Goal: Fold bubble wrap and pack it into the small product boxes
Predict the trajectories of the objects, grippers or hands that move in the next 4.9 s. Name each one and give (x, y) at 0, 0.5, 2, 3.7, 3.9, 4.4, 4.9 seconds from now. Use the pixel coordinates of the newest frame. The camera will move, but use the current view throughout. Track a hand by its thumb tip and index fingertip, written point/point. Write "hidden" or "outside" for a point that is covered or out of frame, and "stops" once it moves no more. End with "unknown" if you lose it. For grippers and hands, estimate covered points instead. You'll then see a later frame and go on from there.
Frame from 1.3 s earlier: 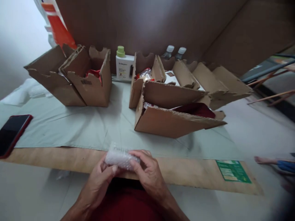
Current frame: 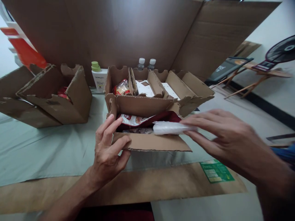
bubble wrap sheet: (171, 128) (146, 125) (114, 153) (98, 132) (96, 131) (91, 128) (83, 116)
cardboard box with dark red pouch: (147, 126) (147, 124) (106, 142) (103, 125) (98, 125) (91, 121) (86, 115)
left hand: (124, 142)/(130, 141) (123, 142)/(129, 141) (86, 160)/(84, 158) unknown
right hand: (189, 127)/(180, 126) (158, 122)/(152, 120) (138, 157)/(137, 146) (112, 150)/(118, 142) (110, 151)/(118, 143) (111, 149)/(114, 147) (106, 141)/(108, 137)

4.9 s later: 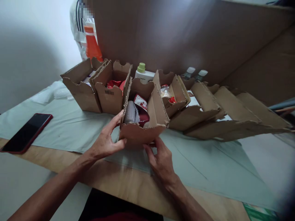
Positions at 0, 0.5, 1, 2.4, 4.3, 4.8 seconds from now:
bubble wrap sheet: (131, 114) (134, 88) stops
cardboard box with dark red pouch: (142, 115) (139, 83) stops
cardboard box with bright red packets: (113, 88) (113, 88) (113, 88) (121, 136) (163, 123) (163, 123)
bubble wrap sheet: hidden hidden hidden hidden (34, 93) (46, 88)
left hand: (125, 139)/(125, 113) (123, 117)/(120, 114) (134, 114)/(136, 110) (84, 131)/(75, 119) (63, 114)/(67, 109) (44, 96)/(45, 91)
right hand: (145, 143)/(146, 139) (147, 131)/(144, 128) (143, 135)/(140, 134) (160, 150)/(157, 148) unknown

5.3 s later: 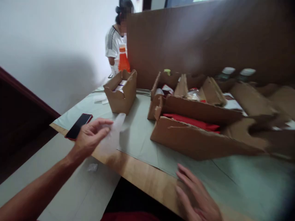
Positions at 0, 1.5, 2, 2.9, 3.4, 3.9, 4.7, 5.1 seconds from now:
bubble wrap sheet: (113, 132) (193, 173) (182, 169) (179, 181) (141, 160) (141, 141) (136, 138) (137, 141)
left hand: (112, 128)/(113, 124) (148, 151)/(153, 140) (155, 173)/(164, 163) (134, 146)/(134, 140) (140, 121)/(147, 115) (125, 165)/(132, 152) (130, 161)/(134, 148) (129, 155)/(131, 145)
right hand: (175, 191)/(171, 172) (231, 188)/(234, 177) (219, 198)/(215, 182) (219, 208)/(212, 191) (140, 207)/(133, 185) (151, 175)/(144, 158) (145, 163)/(137, 160) (146, 163)/(142, 156)

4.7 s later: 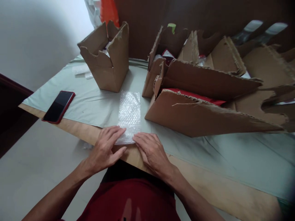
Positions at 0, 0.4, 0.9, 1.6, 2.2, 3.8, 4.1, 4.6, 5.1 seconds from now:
cardboard box with bright red packets: (203, 103) (203, 103) (203, 103) (203, 103) (203, 103) (192, 109) (197, 110) (194, 108) (205, 104)
bubble wrap sheet: (129, 118) (130, 122) (131, 131) (130, 131) (132, 148) (261, 109) (179, 100) (162, 99) (168, 96)
left hand: (122, 142)/(126, 129) (122, 135)/(124, 125) (121, 139)/(124, 129) (123, 133)/(123, 123) (128, 150)/(126, 136) (168, 126)/(181, 124) (168, 127)/(179, 124) (166, 127)/(179, 123) (163, 121)/(148, 96)
right hand: (139, 143)/(131, 140) (141, 143)/(136, 136) (141, 147)/(137, 139) (136, 147)/(133, 137) (141, 156)/(137, 144) (276, 124)/(257, 104) (181, 92)/(180, 99) (165, 99)/(164, 99) outside

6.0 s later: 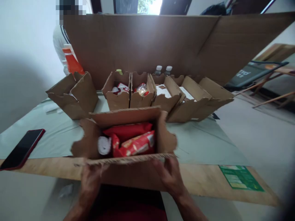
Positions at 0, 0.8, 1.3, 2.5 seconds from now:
cardboard box with bright red packets: (125, 142) (92, 126) (82, 123) (91, 105)
bubble wrap sheet: (104, 145) (72, 143) (80, 143) (92, 116)
right hand: (154, 152)/(156, 136) (118, 116)/(118, 107) (101, 103)/(106, 96) (112, 105)/(107, 105)

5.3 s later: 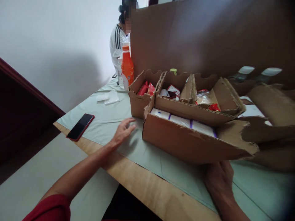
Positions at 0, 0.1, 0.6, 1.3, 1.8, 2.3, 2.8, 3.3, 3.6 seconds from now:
cardboard box with white and purple packs: (191, 135) (187, 135) (187, 135) (187, 135) (187, 135) (185, 134) (199, 136) (195, 134) (193, 133)
bubble wrap sheet: (102, 98) (102, 98) (102, 96) (147, 179) (172, 206) (184, 181) (184, 181) (184, 181) (177, 177)
left hand: (135, 124)/(136, 121) (124, 115)/(124, 112) (104, 97)/(105, 96) (149, 205)/(147, 204) (140, 172)/(135, 175) (149, 136)/(144, 126) (161, 146)/(158, 138) (154, 147)/(153, 135) (164, 172)/(173, 173)

